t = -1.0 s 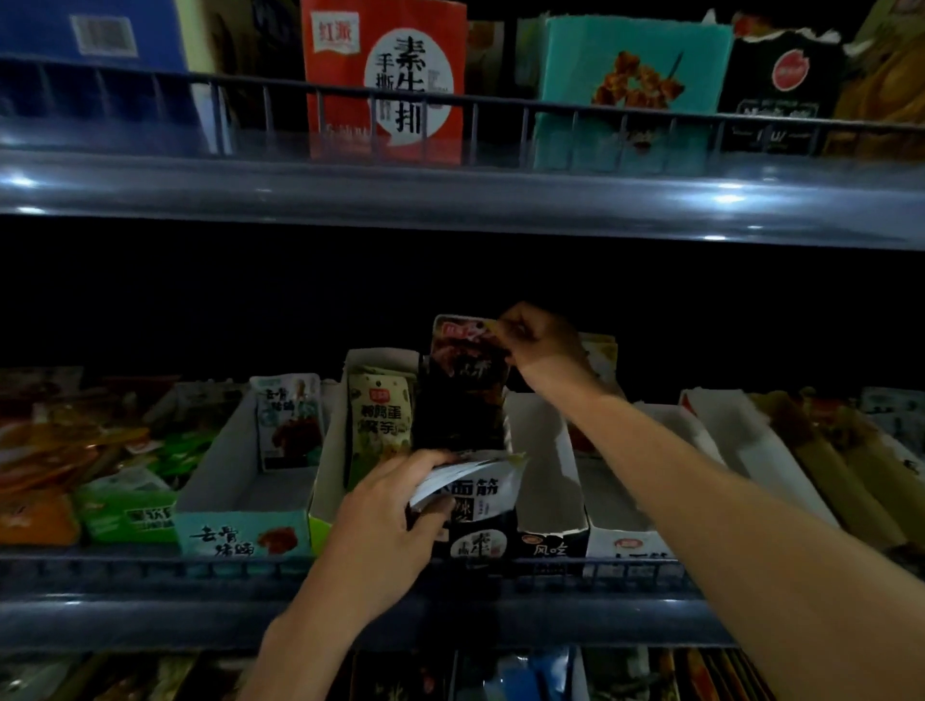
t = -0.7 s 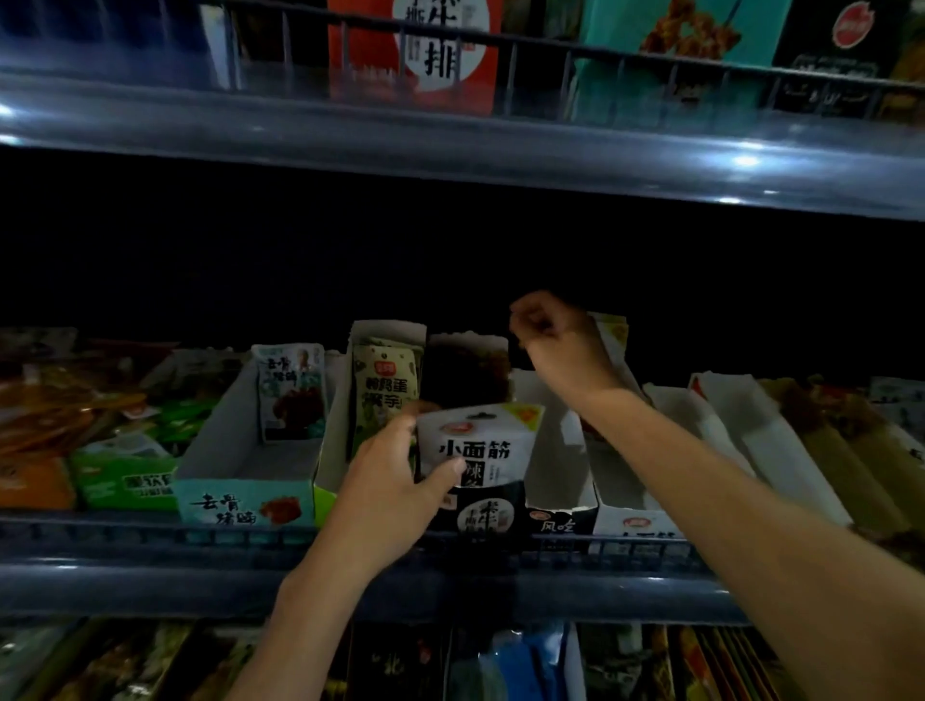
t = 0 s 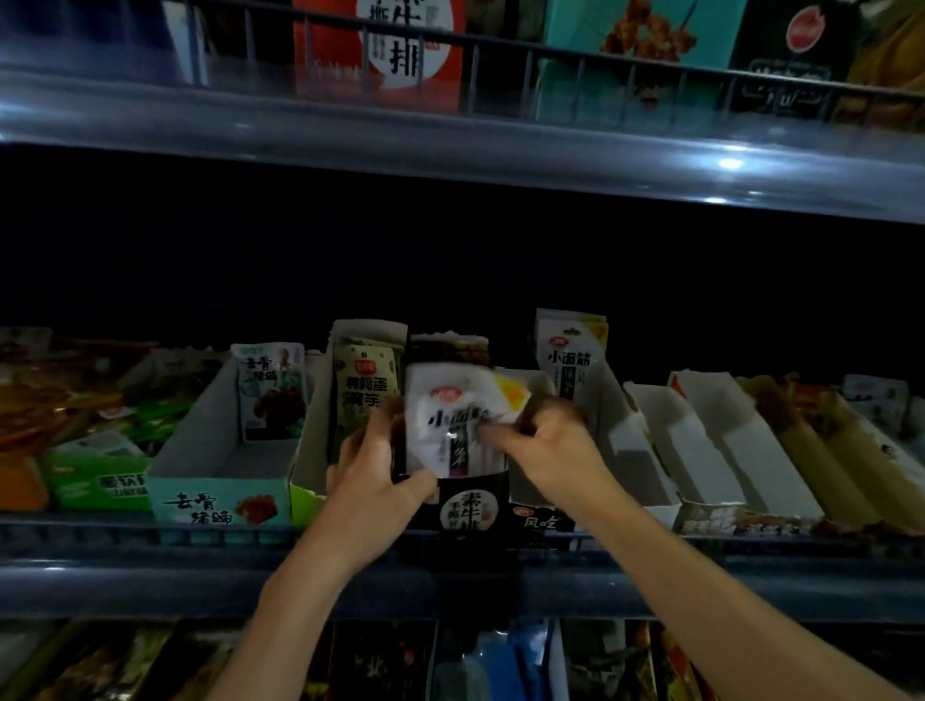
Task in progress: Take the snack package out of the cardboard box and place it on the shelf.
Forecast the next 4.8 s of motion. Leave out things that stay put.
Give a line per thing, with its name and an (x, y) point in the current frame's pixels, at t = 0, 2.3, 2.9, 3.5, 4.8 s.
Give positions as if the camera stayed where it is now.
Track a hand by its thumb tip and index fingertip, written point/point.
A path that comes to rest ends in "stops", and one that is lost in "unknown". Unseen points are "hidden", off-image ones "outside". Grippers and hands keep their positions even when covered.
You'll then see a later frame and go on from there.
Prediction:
stack of white gluten snack packets: (462, 423) (656, 363) (627, 405) (630, 398) hidden
left hand: (449, 460)/(417, 396) (596, 511)/(578, 516) (599, 512)/(592, 522) (599, 511)/(587, 517) outside
right hand: (479, 427)/(481, 414) (672, 302)/(663, 294) (597, 444)/(600, 440) (588, 440)/(578, 441) outside

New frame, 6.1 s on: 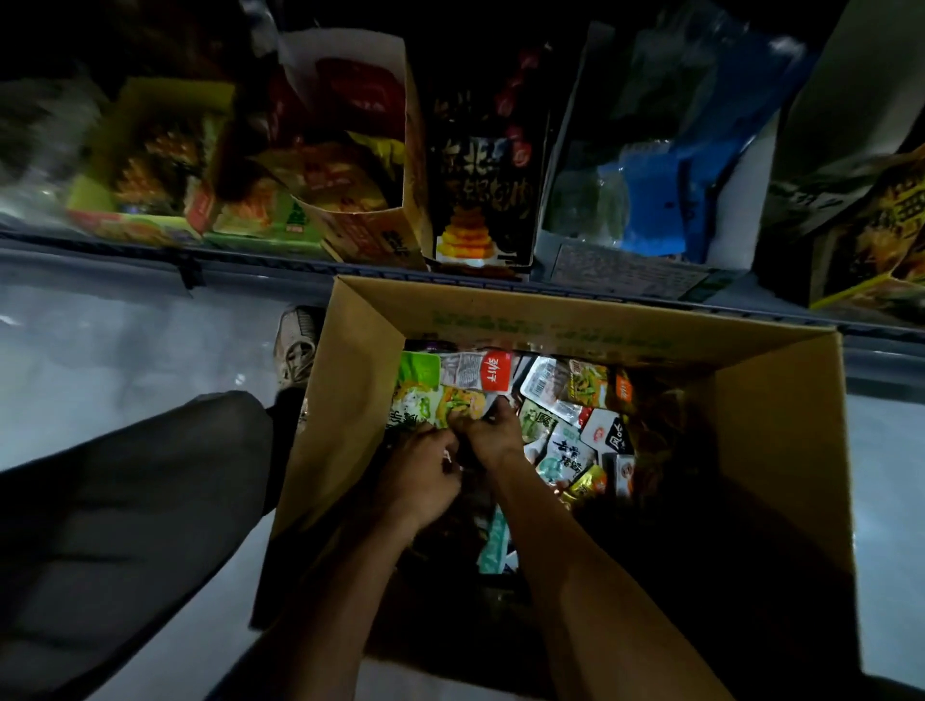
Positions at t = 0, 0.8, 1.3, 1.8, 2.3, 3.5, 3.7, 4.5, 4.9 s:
white and teal pork trotter packet: hidden (489, 414) (741, 539) hidden hidden hidden hidden hidden hidden
white and teal pork trotter packet: hidden hidden hidden (658, 307) (673, 84) hidden hidden hidden hidden
left hand: (452, 460)/(460, 447) (419, 446)/(428, 431) (683, 423)/(641, 282) (767, 267)/(715, 125) (693, 29)/(738, 20) unknown
right hand: (449, 415)/(464, 410) (515, 424)/(525, 407) (729, 295)/(677, 233) unknown

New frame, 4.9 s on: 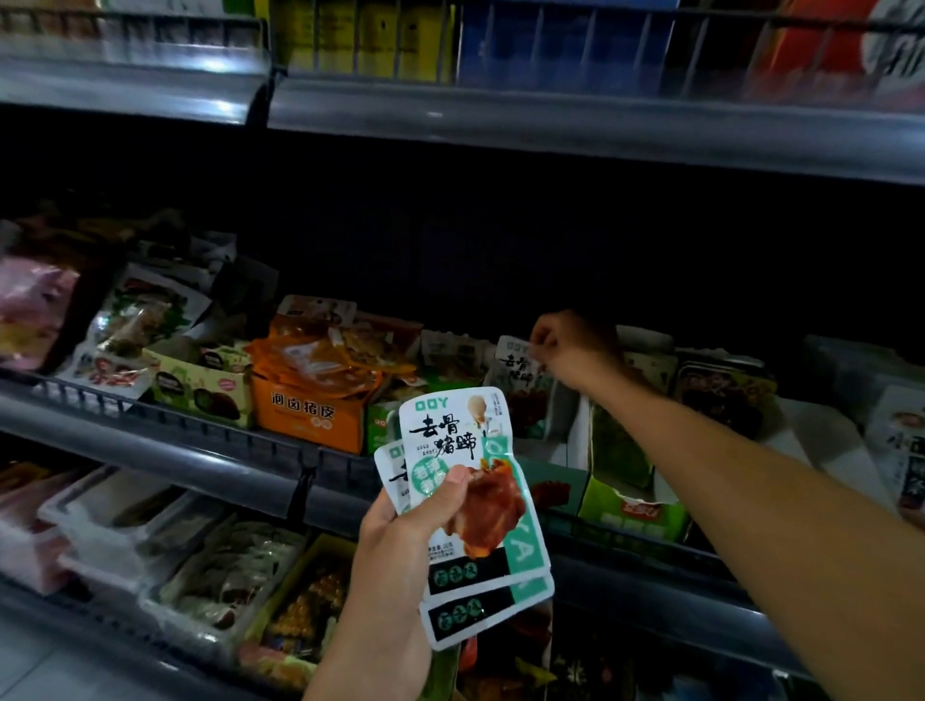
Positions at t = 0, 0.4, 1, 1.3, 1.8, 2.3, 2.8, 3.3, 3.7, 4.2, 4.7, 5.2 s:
white and teal pork trotter packet: (522, 387) (515, 407) (515, 407) hidden hidden hidden hidden hidden hidden hidden hidden hidden
white and teal pork trotter packet: (471, 491) (474, 490) (545, 352) (521, 393) (535, 381) (535, 381) hidden hidden hidden hidden hidden hidden
white and teal pork trotter packet: (460, 538) (457, 533) (462, 520) (477, 521) (523, 513) (554, 455) (534, 400) (551, 397) (551, 397) (551, 397) (551, 397) hidden
white and teal pork trotter packet: hidden hidden (438, 482) (457, 473) (486, 462) (496, 476) (470, 479) (472, 474) (480, 440) (531, 393) (538, 404) (538, 404)
left hand: (475, 470)/(466, 446) (481, 471)/(469, 449) (472, 471)/(455, 452) (481, 494)/(470, 457) (530, 491)/(509, 450) (508, 474)/(504, 453) (474, 475)/(472, 453) (467, 466)/(470, 457) (498, 468)/(486, 453) (520, 501)/(489, 455) (550, 544)/(500, 473) outside
right hand: (529, 346)/(533, 343) (495, 357)/(496, 365) (585, 306)/(584, 300) (542, 349)/(542, 346) (512, 380)/(514, 378) (552, 383)/(551, 375) (542, 360)/(549, 353) (550, 356)/(567, 346) (555, 446)/(553, 438) (541, 351)/(531, 343) (661, 482)/(648, 433) outside

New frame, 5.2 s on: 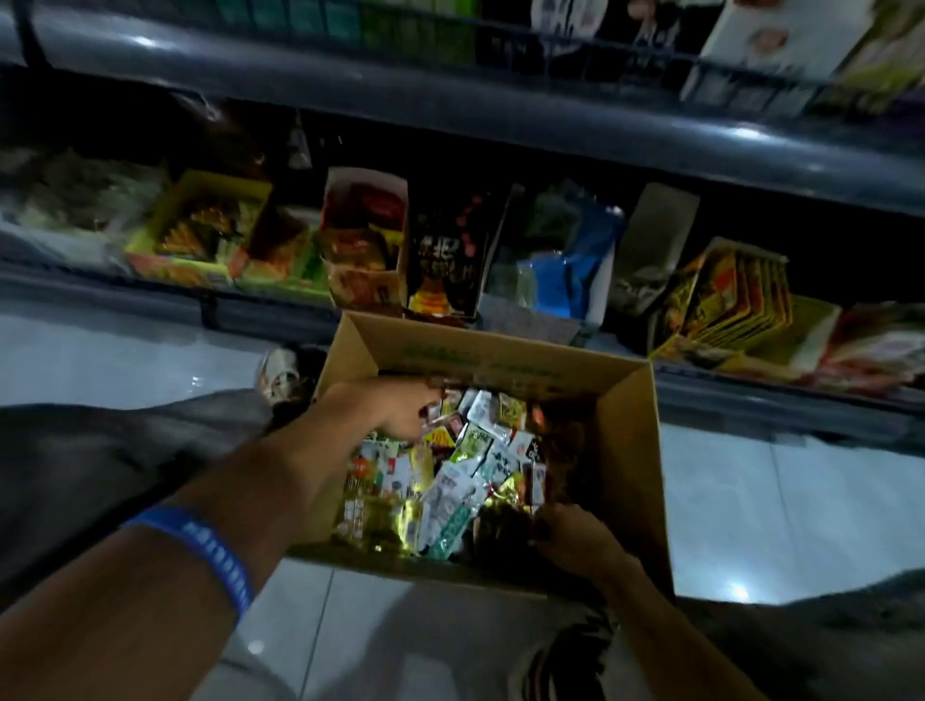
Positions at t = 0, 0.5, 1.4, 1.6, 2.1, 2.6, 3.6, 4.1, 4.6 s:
white and teal pork trotter packet: hidden (450, 507) (470, 516) (473, 460) (504, 307) (725, 179) (810, 151) (638, 258) (681, 292)
white and teal pork trotter packet: hidden hidden hidden (507, 477) (533, 309) (674, 190) (666, 209) (542, 282) (579, 318)
white and teal pork trotter packet: hidden hidden hidden hidden (442, 311) (509, 243) (598, 297) (517, 253) (572, 430)
left hand: (423, 430)/(440, 390) (455, 505)/(436, 456) (492, 509)/(485, 498) (499, 444)/(494, 431) (496, 292)/(480, 271) (495, 242)/(510, 220) (577, 325)/(597, 183) (544, 258)/(542, 251) (549, 399)/(569, 345)
right hand: (533, 538)/(530, 531) (513, 452)/(518, 443) (513, 488)/(514, 481) (510, 436)/(524, 442) (527, 277)/(514, 275) (657, 243)/(631, 228) (750, 197)/(648, 211) (617, 271)/(577, 287) (641, 287)/(601, 296)

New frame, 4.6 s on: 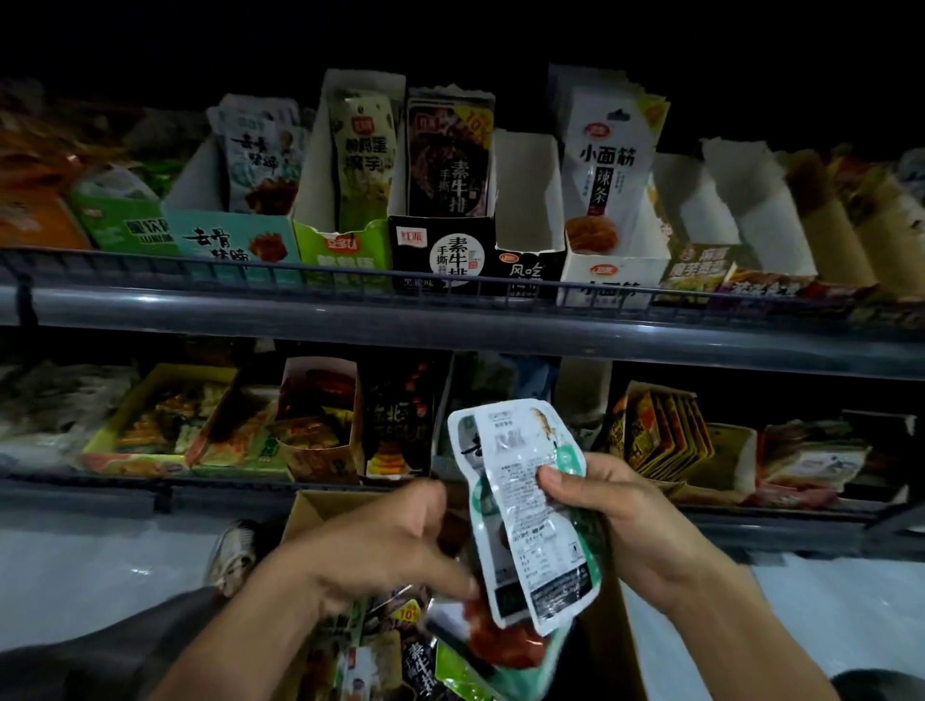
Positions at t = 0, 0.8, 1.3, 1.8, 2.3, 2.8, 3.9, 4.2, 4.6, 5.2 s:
white and teal pork trotter packet: (541, 513) (606, 429) (488, 433) (410, 301) (273, 153) (267, 118) stops
white and teal pork trotter packet: (488, 513) (465, 460) (453, 447) (349, 324) (124, 235) (115, 227) (246, 172) (243, 151) stops
white and teal pork trotter packet: (499, 629) (426, 493) (417, 466) (290, 327) (87, 284) (72, 276) (145, 278) (179, 255) (224, 148) (225, 195)
left hand: (472, 599)/(491, 532) (451, 466)/(450, 417) (441, 450)/(458, 403) (343, 310)/(345, 282) (45, 196)/(76, 193) (10, 183)/(71, 191) (114, 211)/(128, 217) (155, 226)/(158, 202) (221, 241)/(171, 203) (296, 328)/(240, 257)
right hand: (532, 484)/(509, 485) (595, 412)/(578, 409) (483, 460)/(513, 421) (414, 276)/(413, 247) (261, 107)/(273, 86) (257, 159)/(265, 72) (252, 129)/(261, 122) (125, 161)/(149, 167) (238, 106)/(251, 80) (324, 218)/(341, 196)

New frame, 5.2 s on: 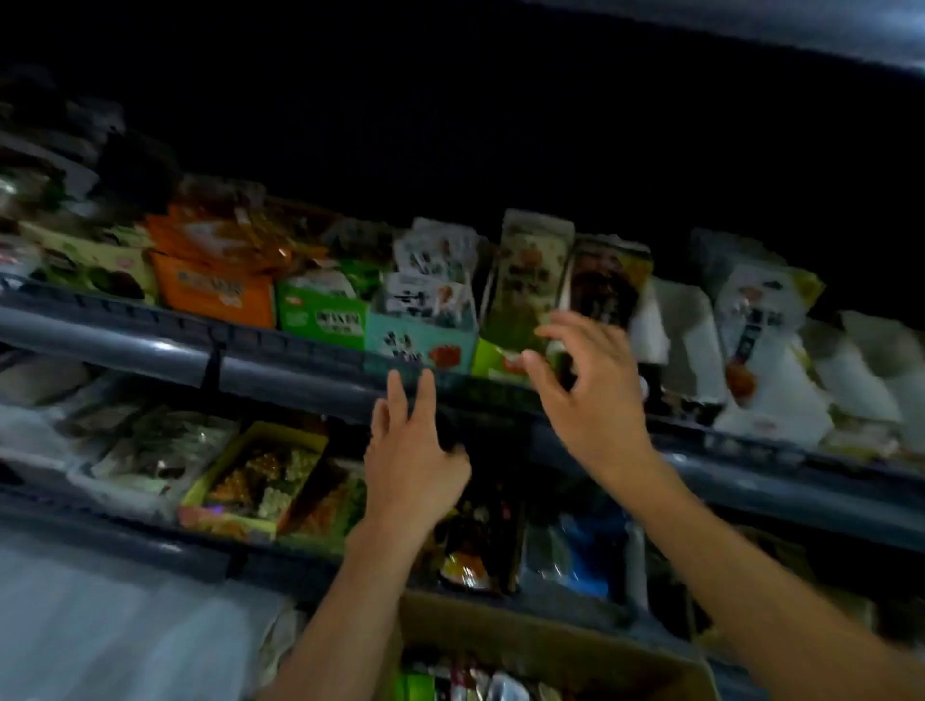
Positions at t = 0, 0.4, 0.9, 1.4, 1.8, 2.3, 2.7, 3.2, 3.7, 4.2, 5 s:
bunch of black vegetarian steak packets: hidden outside outside outside outside outside outside (627, 611) (718, 621) (728, 572) (675, 544)
left hand: (465, 437)/(425, 362) (508, 604)/(509, 566) outside outside outside outside outside (605, 635)/(617, 573) (663, 610)/(707, 634) (683, 552)/(706, 566) (636, 539)/(605, 519)
right hand: (533, 351)/(542, 329) outside outside outside outside outside outside (662, 585)/(641, 565) (717, 650)/(681, 591) (750, 615)/(727, 562) (765, 572)/(769, 556)

